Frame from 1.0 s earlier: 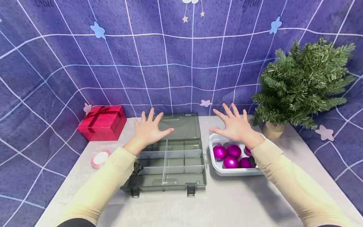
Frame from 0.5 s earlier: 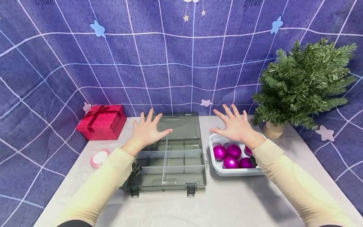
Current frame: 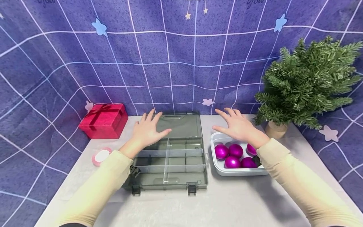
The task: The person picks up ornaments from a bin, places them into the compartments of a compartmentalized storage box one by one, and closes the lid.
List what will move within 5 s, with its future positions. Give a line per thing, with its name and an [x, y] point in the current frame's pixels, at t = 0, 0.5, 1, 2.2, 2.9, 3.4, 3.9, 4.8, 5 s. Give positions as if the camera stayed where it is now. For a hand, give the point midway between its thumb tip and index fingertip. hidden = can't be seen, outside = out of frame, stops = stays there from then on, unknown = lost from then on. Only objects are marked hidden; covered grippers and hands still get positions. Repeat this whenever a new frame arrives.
magenta ball ornament: [221, 152] [221, 152] [221, 152] [221, 152] [221, 151] [223, 138] [195, 129] [153, 140] [150, 141]
left hand: [162, 121] [146, 125] [128, 139] [126, 155] stops
right hand: [211, 118] [218, 119] [222, 128] [217, 149] [217, 150] [219, 137] [193, 128] [150, 138] [147, 138]

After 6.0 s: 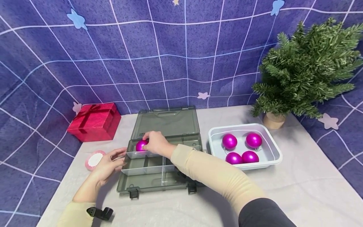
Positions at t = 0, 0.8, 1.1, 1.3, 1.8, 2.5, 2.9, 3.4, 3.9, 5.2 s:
magenta ball ornament: [229, 141] [229, 141] [229, 141] [229, 141] [229, 141] [229, 141] [228, 144] [227, 142] [213, 131] [154, 138]
right hand: [139, 144] [142, 141] [150, 137] [163, 134] [202, 137] [226, 135] [225, 139] [225, 136] [212, 126] [151, 135]

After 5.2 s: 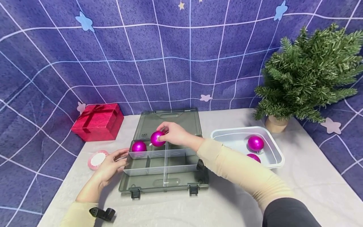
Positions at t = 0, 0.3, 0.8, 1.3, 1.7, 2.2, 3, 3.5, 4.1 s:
magenta ball ornament: [158, 139] [156, 142] [157, 143] [155, 147] stops
right hand: [154, 136] [152, 139] [153, 141] [156, 143] [158, 137] [172, 136] [220, 142] [227, 154] [229, 162]

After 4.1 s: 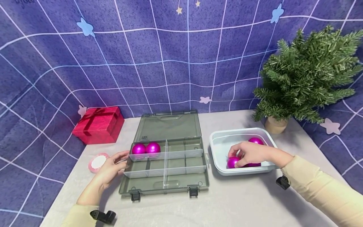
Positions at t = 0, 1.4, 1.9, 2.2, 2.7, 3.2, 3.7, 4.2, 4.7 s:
magenta ball ornament: [234, 163] [193, 138] [178, 139] [178, 143] [176, 146] stops
right hand: [229, 163] [189, 136] [174, 137] [172, 140] [171, 144] [170, 144] [169, 137] [211, 134] [238, 147]

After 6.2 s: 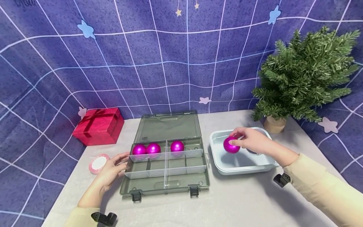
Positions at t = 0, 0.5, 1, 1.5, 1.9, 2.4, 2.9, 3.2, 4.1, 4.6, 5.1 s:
magenta ball ornament: [231, 144] [205, 137] [193, 138] [191, 143] [192, 146] stops
magenta ball ornament: [255, 143] [255, 143] [255, 143] [255, 143] [255, 143] [255, 143] [255, 143] [255, 143] [254, 143] [251, 146] [248, 149]
right hand: [225, 140] [201, 134] [187, 136] [184, 142] [187, 144] [192, 135] [212, 125] [229, 127] [245, 142] [244, 146] [242, 147]

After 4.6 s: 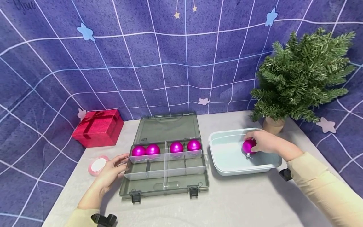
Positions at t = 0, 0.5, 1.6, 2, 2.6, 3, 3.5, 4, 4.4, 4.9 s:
magenta ball ornament: [250, 146] [247, 149] [199, 133] [171, 140] [148, 152] [140, 162] [139, 164] [136, 168] stops
left hand: [125, 160] [124, 161] [124, 161] [124, 161] [124, 161] [125, 161] [124, 161] [124, 161] [123, 155] [122, 132]
right hand: [243, 146] [241, 148] [198, 131] [169, 138] [145, 149] [137, 160] [137, 162] [138, 166] [140, 159] [162, 135]

